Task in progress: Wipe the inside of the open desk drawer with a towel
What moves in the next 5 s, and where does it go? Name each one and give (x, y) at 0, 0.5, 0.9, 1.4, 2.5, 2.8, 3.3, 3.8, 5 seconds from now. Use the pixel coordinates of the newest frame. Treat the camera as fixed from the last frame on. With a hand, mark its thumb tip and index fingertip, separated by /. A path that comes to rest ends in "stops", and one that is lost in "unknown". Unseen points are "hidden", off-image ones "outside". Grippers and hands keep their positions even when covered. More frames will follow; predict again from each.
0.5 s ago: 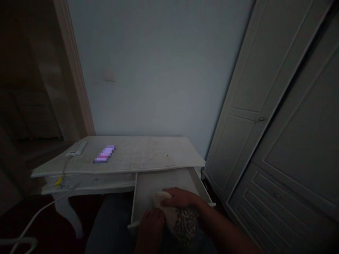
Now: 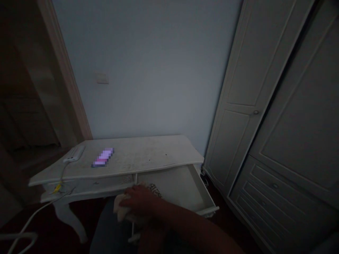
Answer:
beige towel with leopard print: (137, 203) (167, 205) (159, 186) (168, 187) (176, 182) (183, 205) (153, 196) (185, 190) hidden

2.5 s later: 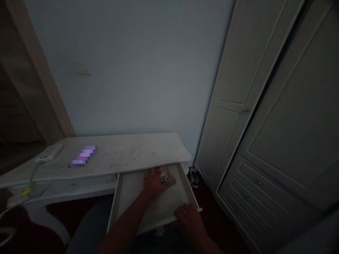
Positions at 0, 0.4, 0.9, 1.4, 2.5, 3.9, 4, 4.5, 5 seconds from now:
beige towel with leopard print: (162, 181) (168, 204) (138, 196) (171, 189) hidden (153, 180) (162, 182) (165, 198) (135, 202)
left hand: (165, 184)/(162, 173) (167, 214)/(170, 201) (133, 193)/(141, 180) (176, 204)/(177, 189) unknown

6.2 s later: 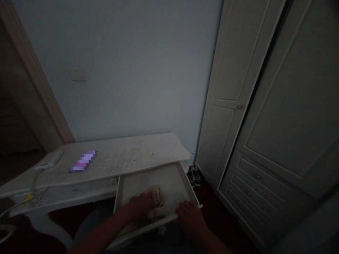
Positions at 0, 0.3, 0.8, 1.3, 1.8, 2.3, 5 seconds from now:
beige towel with leopard print: (151, 206) (137, 206) (137, 191) (138, 185) (138, 189) (139, 188) hidden
left hand: (144, 218)/(156, 205) (133, 199)/(142, 193) (131, 196)/(140, 185) (135, 182)/(139, 173) (133, 188)/(137, 175) (139, 186)/(142, 171) unknown

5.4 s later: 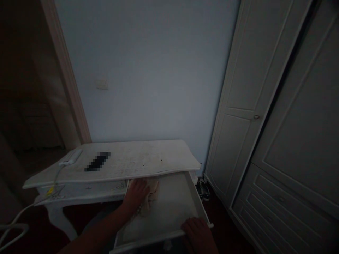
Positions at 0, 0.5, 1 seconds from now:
beige towel with leopard print: (145, 198) (152, 206) (151, 204)
left hand: (142, 194)/(149, 189) (143, 200)/(150, 195) (153, 214)/(148, 193)

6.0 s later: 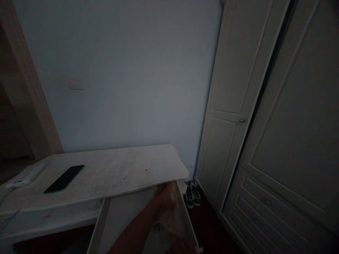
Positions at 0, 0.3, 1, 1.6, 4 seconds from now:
beige towel with leopard print: (171, 212) (168, 216) (126, 243) (127, 225) (119, 240)
left hand: (172, 209)/(167, 181) (169, 219)/(173, 196) outside/(132, 245) (134, 224)/(135, 198) (123, 250)/(130, 246)

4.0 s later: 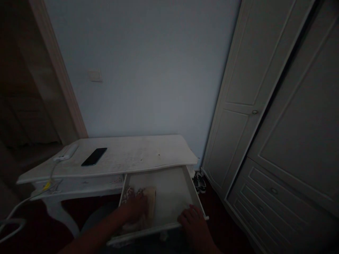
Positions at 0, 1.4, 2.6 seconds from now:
beige towel with leopard print: (139, 207) (166, 203) (173, 196)
left hand: (143, 213)/(148, 212) (167, 213)/(175, 212) (179, 200)/(184, 190)

